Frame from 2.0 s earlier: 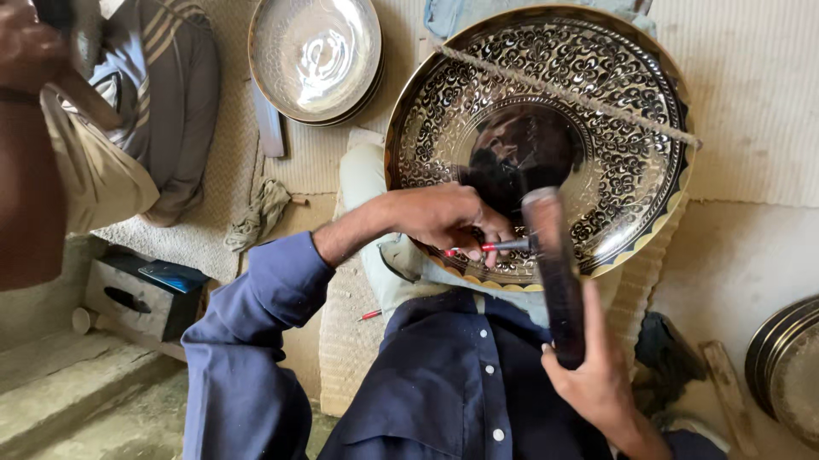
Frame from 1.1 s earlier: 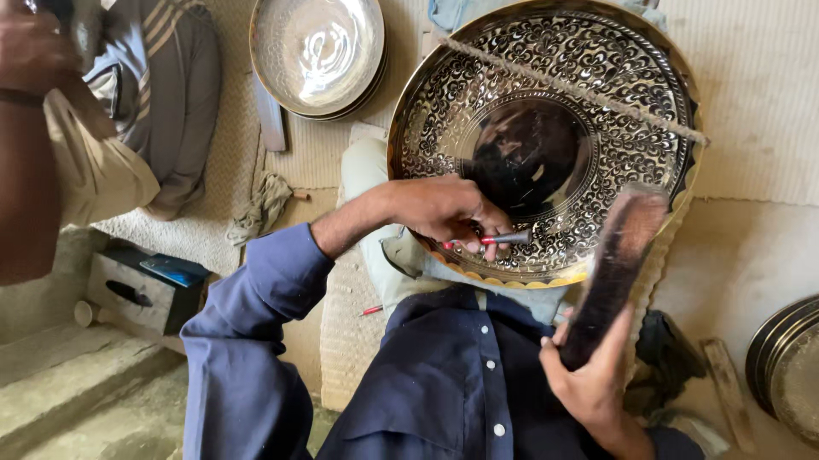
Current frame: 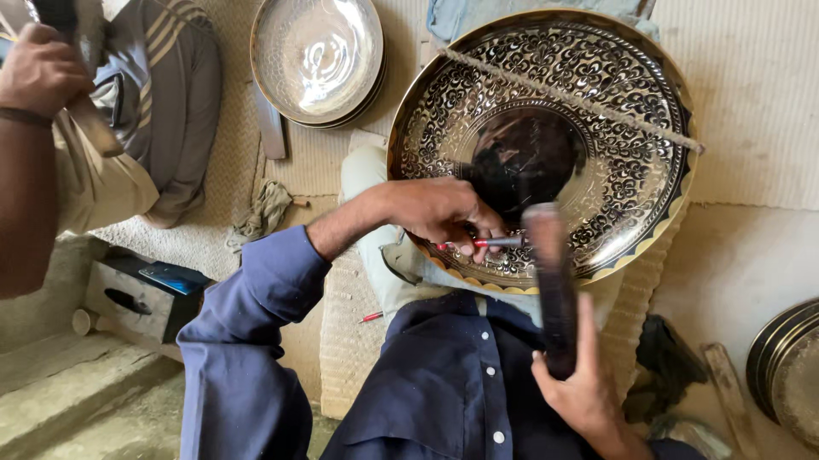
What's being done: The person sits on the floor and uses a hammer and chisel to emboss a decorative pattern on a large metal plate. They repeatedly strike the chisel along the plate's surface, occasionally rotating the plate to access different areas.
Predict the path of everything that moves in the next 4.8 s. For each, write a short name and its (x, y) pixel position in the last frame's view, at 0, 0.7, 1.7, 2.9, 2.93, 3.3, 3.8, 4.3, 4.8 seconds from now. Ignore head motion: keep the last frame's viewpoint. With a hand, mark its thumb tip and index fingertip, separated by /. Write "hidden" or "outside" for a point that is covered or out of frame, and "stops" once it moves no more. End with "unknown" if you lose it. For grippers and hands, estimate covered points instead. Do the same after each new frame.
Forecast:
large engraved metal plate: (541, 151) (541, 151) (527, 155) (531, 147) (531, 148) (531, 149) (517, 152) stops
small chisel with red band: (490, 241) (486, 241) (401, 98) (388, 121) (388, 121) (393, 145) (381, 194) (366, 116) (413, 63)
dark wooden mallet stick: (553, 289) (552, 291) (614, 351) hidden hidden (580, 367) stops
left hand: (468, 258)/(493, 255) (468, 254)/(489, 249) (403, 107)/(386, 115) (396, 122)/(374, 139) (397, 123)/(375, 140) (396, 152)/(379, 167) (386, 196)/(381, 203) (383, 116)/(370, 107) (420, 67)/(422, 45)
right hand: (537, 353)/(588, 298) (539, 356)/(572, 301) (648, 343)/(651, 297) (704, 153)/(733, 101) (704, 152)/(733, 101) (713, 146)/(736, 98) (705, 161)/(713, 113) (710, 164)/(740, 130) (698, 165)/(729, 129)

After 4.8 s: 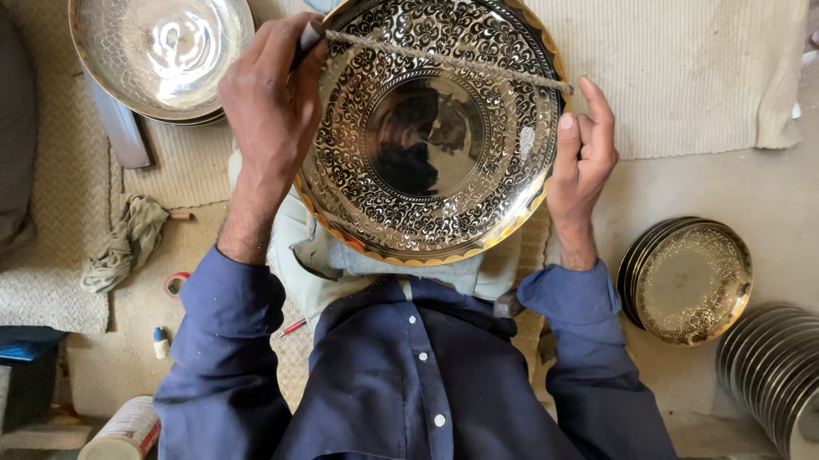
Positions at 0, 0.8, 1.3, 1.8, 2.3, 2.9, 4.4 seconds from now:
small chisel with red band: (307, 41) (256, 51) (425, 187) (478, 177) (491, 182) stops
dark wooden mallet stick: (509, 304) (509, 304) (521, 299) (627, 216) (670, 150) (644, 93) (602, 103)
left hand: (315, 44)/(313, 20) (261, 77)/(254, 34) (434, 208)/(428, 182) (491, 193)/(475, 153) (502, 195)/(484, 152) stops
right hand: (569, 120)/(585, 88) (581, 169)/(616, 139) (536, 312)/(524, 277) (585, 262)/(604, 244) (631, 240)/(651, 194) (644, 186)/(640, 104) (667, 168)/(600, 99)

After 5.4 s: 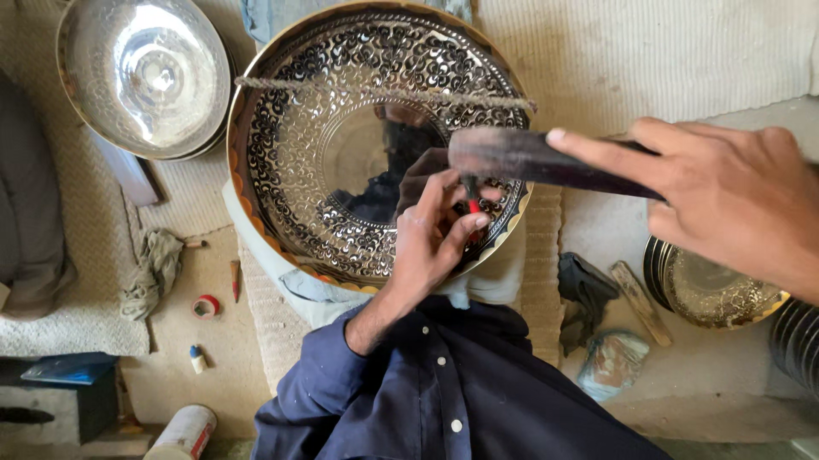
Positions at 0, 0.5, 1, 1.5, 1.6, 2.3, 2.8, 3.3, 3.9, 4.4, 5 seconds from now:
dark wooden mallet stick: (561, 162) (563, 157) (573, 142) (580, 137) (570, 174) (570, 169) (580, 151) (585, 145) (559, 182) (562, 172) (555, 195)
left hand: (479, 214)/(464, 172) (483, 219)/(464, 176) (483, 219)/(472, 177) (484, 223)/(474, 180) (484, 221)/(475, 179) (481, 227)/(477, 187) (478, 226)/(476, 186) (473, 229)/(473, 190) (475, 228)/(476, 189) (473, 227)/(478, 187) (469, 232)/(476, 194)
right hand: (656, 191)/(576, 130) (657, 197)/(584, 135) (658, 207)/(594, 127) (645, 208)/(594, 125) (662, 215)/(591, 147) (649, 220)/(593, 148) (639, 211)/(599, 140) (630, 221)/(593, 144) (632, 229)/(585, 159) (620, 229)/(582, 147) (609, 224)/(578, 150)

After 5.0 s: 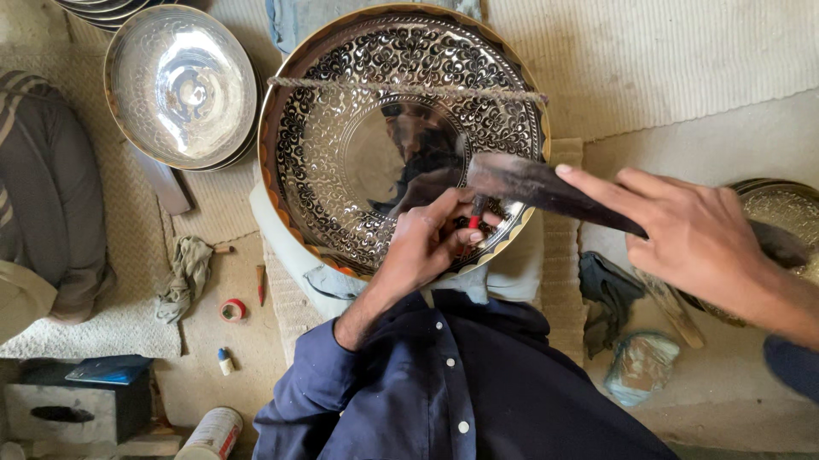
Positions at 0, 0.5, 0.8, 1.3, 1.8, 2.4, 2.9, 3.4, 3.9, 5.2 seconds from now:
small chisel with red band: (476, 217) (474, 218) (472, 218) (450, 209) (458, 211) (471, 211) (470, 213) (468, 215) (467, 216) (460, 219)
dark wooden mallet stick: (563, 194) (562, 190) (567, 172) (562, 190) (587, 216) (608, 193) (574, 175) (568, 177) (562, 172) (536, 207)
left hand: (474, 232)/(480, 194) (474, 236)/(479, 200) (471, 234)/(480, 198) (458, 222)/(458, 187) (460, 230)/(458, 184) (475, 231)/(474, 180) (472, 231)/(476, 186) (470, 231)/(476, 187) (466, 233)/(473, 190) (452, 233)/(469, 198)
right hand: (622, 223)/(584, 147) (638, 227)/(577, 162) (621, 230)/(580, 150) (609, 233)/(589, 159) (535, 250)/(563, 232) (577, 278)/(637, 197) (590, 254)/(604, 162) (598, 255)/(599, 163) (593, 252)/(594, 156) (587, 263)/(563, 192)

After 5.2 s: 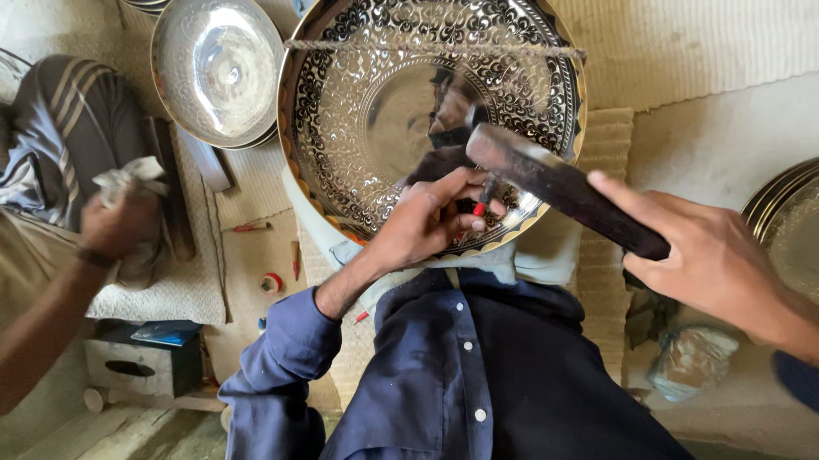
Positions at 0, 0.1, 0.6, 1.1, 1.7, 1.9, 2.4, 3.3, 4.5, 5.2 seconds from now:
small chisel with red band: (482, 203) (481, 203) (479, 201) (479, 200) (474, 205) (473, 208) (470, 208) (469, 205) (462, 214) (458, 217)
dark wooden mallet stick: (569, 192) (596, 163) (602, 144) (596, 145) (550, 192) (549, 194) (542, 196) (584, 154) (554, 190) (532, 214)
left hand: (474, 219)/(493, 181) (474, 219)/(491, 180) (468, 219)/(489, 183) (467, 218)/(493, 181) (465, 220)/(487, 181) (463, 219)/(486, 180) (460, 221)/(484, 184) (451, 224)/(482, 192) (450, 226)/(475, 194) (448, 234)/(472, 199)
right hand: (627, 255)/(600, 175) (622, 249)/(630, 145) (615, 248)/(640, 136) (606, 249)/(631, 139) (607, 270)/(591, 177) (610, 268)/(587, 179) (605, 272)/(579, 182) (597, 257)/(620, 146) (580, 275)/(604, 180) (577, 303)/(564, 209)

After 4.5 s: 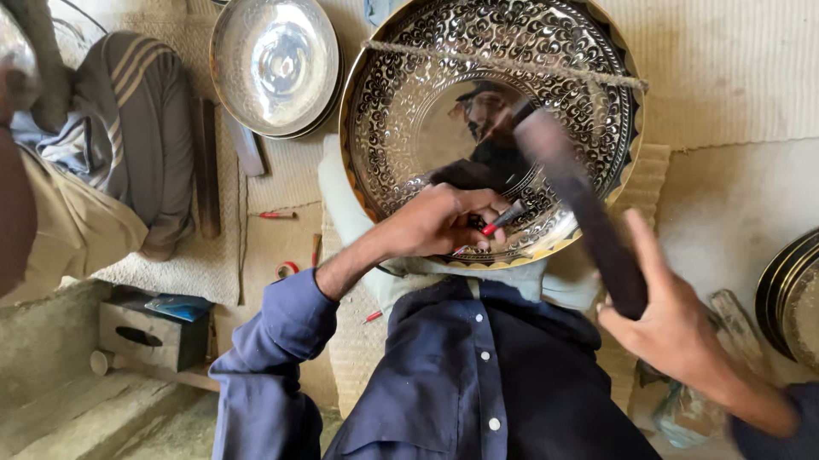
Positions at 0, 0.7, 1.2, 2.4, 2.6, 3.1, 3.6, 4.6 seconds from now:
small chisel with red band: (495, 225) (491, 227) (486, 233) (481, 230) (478, 234) (476, 235) (475, 236) (468, 237)
dark wooden mallet stick: (586, 215) (562, 235) (553, 238) (611, 217) (595, 230) (578, 241) stops
left hand: (481, 235)/(511, 207) (479, 242)/(508, 211) (473, 244)/(501, 214) (466, 252)/(493, 236) (463, 250)/(495, 229) (460, 250)/(492, 228) (458, 248)/(493, 228) (453, 256)/(480, 243)
right hand: (602, 301)/(638, 211) (596, 328)/(596, 233) (591, 323)/(589, 240) (580, 317)/(632, 234) (579, 319)/(615, 240) (567, 326)/(609, 245) (563, 331)/(602, 251) (544, 330)/(578, 259)

